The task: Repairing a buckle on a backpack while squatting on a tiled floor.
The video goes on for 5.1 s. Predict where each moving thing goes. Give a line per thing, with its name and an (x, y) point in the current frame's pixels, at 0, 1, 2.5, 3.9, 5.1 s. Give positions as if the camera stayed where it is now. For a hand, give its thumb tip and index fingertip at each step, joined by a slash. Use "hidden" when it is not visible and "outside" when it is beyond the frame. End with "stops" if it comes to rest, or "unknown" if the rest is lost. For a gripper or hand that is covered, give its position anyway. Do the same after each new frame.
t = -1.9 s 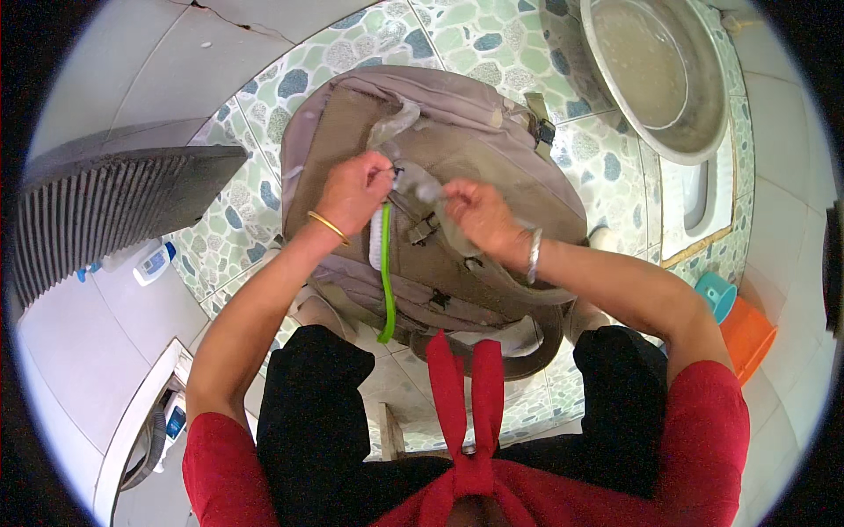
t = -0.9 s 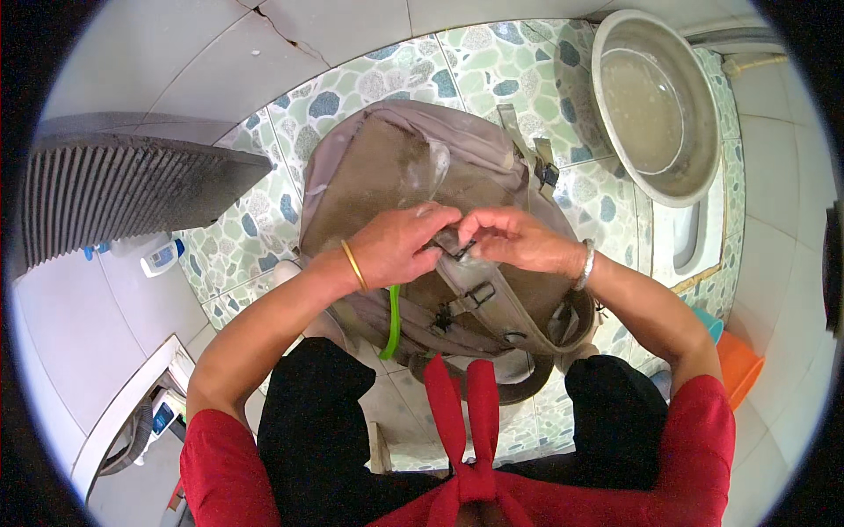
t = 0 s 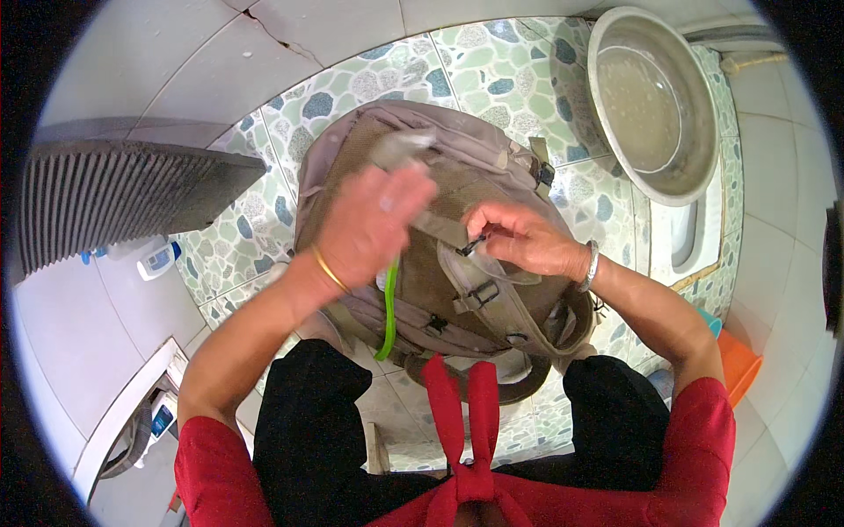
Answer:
olive-brown backpack: (438, 244) (412, 332) (500, 444) stops
black buckle with webbing strap: (472, 245) (506, 359) (574, 515) (561, 518) (584, 500)
left hand: (402, 208)/(429, 179) (334, 224)/(342, 193) (495, 490)/(558, 487) (530, 499)/(580, 498) (556, 509)/outside
right hand: (485, 248)/(476, 238) (513, 378)/(501, 364) (585, 515)/(576, 508) outside/(574, 521) (590, 496)/(594, 473)

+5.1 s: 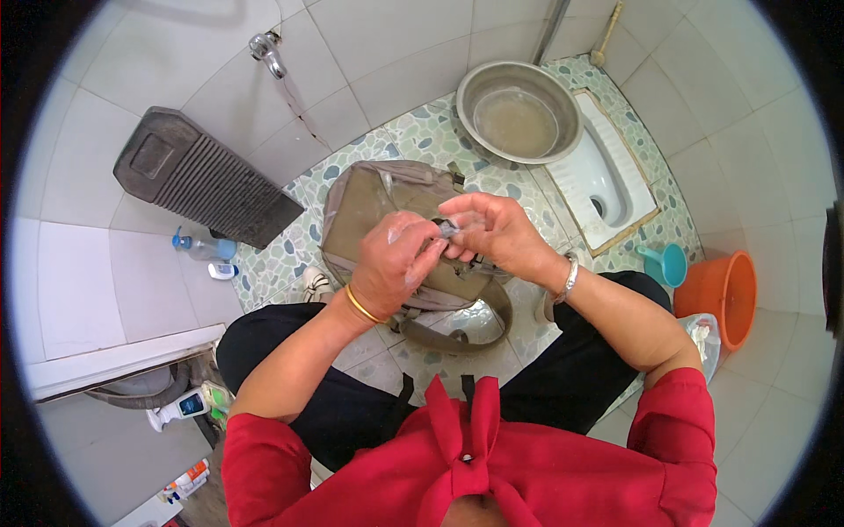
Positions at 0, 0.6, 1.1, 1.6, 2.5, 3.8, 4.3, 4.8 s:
black buckle with webbing strap: (446, 228) (442, 212) (430, 210) (420, 208) (417, 172) (412, 174) (408, 168) (416, 174)
left hand: (438, 248)/(437, 231) (432, 231)/(432, 217) (420, 221)/(420, 209) (407, 213)/(405, 202) (404, 181)/(406, 175) (398, 180)/(394, 181) (399, 186)/(397, 182) (408, 187)/(409, 183)
right hand: (458, 236)/(445, 214) (452, 233)/(454, 206) (435, 220)/(444, 204) (419, 223)/(432, 211) (423, 181)/(429, 170) (412, 178)/(417, 167) (413, 172)/(419, 172) (421, 178)/(430, 175)

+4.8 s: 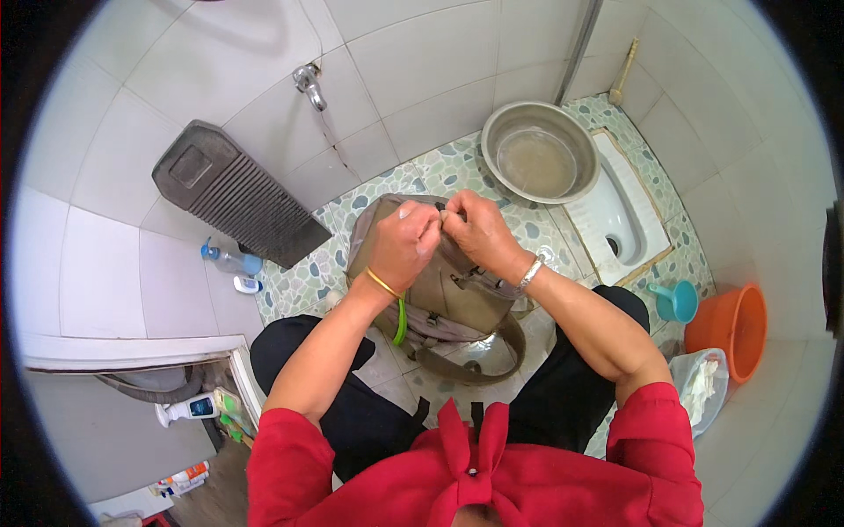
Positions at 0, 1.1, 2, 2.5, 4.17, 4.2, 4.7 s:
black buckle with webbing strap: (442, 211) (447, 205) (479, 239) (466, 226) (501, 325) (501, 323) (485, 307)
left hand: (434, 223)/(434, 220) (436, 210)/(433, 200) (466, 255)/(473, 225) (454, 237)/(454, 225) (493, 347)/(496, 315) (494, 345)/(497, 311) (484, 317)/(484, 289)
right hand: (446, 215)/(454, 213) (464, 213)/(457, 206) (499, 239)/(486, 232) (482, 247)/(483, 229) (520, 329)/(521, 329) (518, 327)/(519, 326) (510, 317)/(503, 305)

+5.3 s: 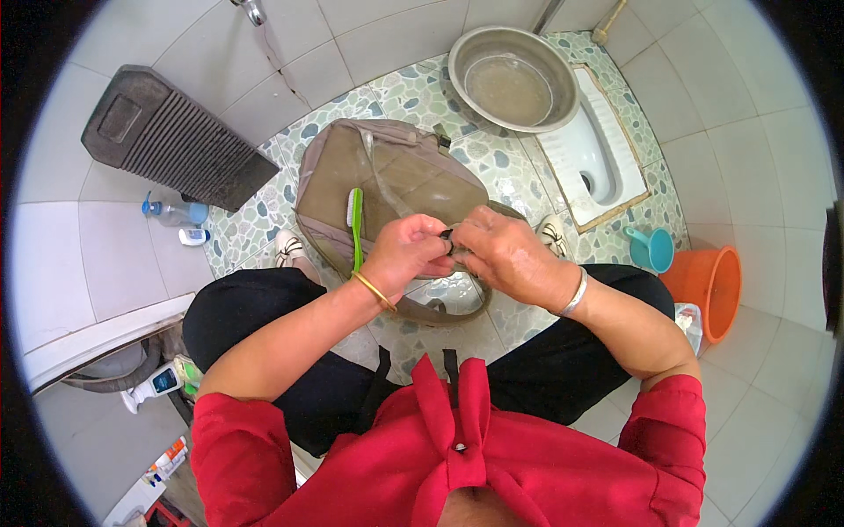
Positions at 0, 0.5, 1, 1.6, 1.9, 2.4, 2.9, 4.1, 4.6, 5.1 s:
black buckle with webbing strap: (447, 238) (453, 223) (443, 214) (453, 205) (460, 207) (454, 205) (456, 196) (479, 188) (439, 207) (441, 180)
left hand: (448, 243)/(448, 232) (448, 230)/(450, 217) (441, 220)/(440, 205) (450, 222)/(451, 197) (449, 223)/(453, 200) (440, 210)/(433, 202) (443, 205)/(439, 195) (407, 187)/(393, 182) (423, 180)/(410, 178) (434, 199)/(435, 174)
right hand: (469, 257)/(468, 244) (469, 233)/(475, 235) (469, 228)/(463, 218) (463, 217)/(464, 217) (471, 210)/(467, 221) (467, 210)/(458, 213) (469, 201)/(456, 200) (471, 209)/(471, 179) (463, 218)/(439, 197) (457, 195)/(439, 179)

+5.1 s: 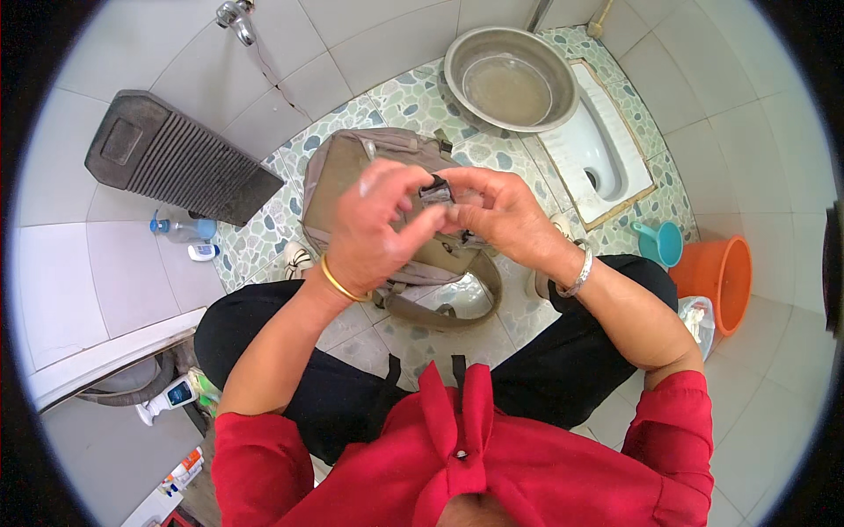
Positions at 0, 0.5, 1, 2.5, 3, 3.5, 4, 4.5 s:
left hand: (430, 207)/(429, 183) (423, 208)/(426, 198) (416, 204)/(419, 198) (420, 199)/(418, 187) (426, 207)/(426, 184) (417, 200)/(421, 191) (412, 190)/(430, 173) (421, 190)/(418, 195)
right hand: (453, 203)/(434, 187) (445, 206)/(429, 189) (439, 207)/(429, 192) (434, 191)/(425, 174) (446, 174)/(430, 160) (431, 194)/(426, 170) (451, 197)/(426, 178) (453, 206)/(440, 188)

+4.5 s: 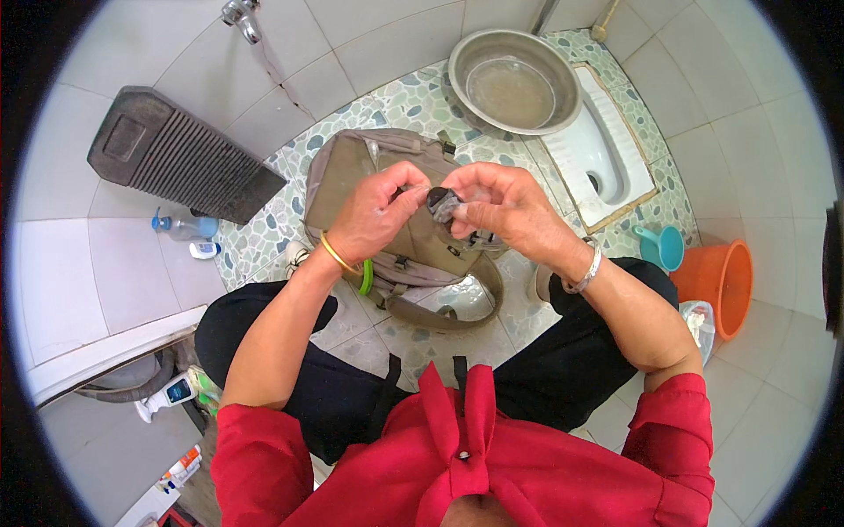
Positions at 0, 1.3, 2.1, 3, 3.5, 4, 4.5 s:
black buckle with webbing strap: (440, 202) (431, 167) (464, 198) (450, 219) (454, 231) (446, 234) (439, 235)
left hand: (425, 192)/(422, 196) (425, 195)/(426, 185) (443, 216)/(447, 177) (436, 225)/(433, 215) (445, 238)/(438, 232) (434, 228)/(437, 226) (436, 233)/(438, 225)
right hand: (458, 208)/(445, 190) (444, 186)/(434, 166) (482, 208)/(476, 180) (467, 218)/(472, 224) (465, 223)/(470, 230) (463, 235)/(468, 224) (463, 247)/(468, 235)

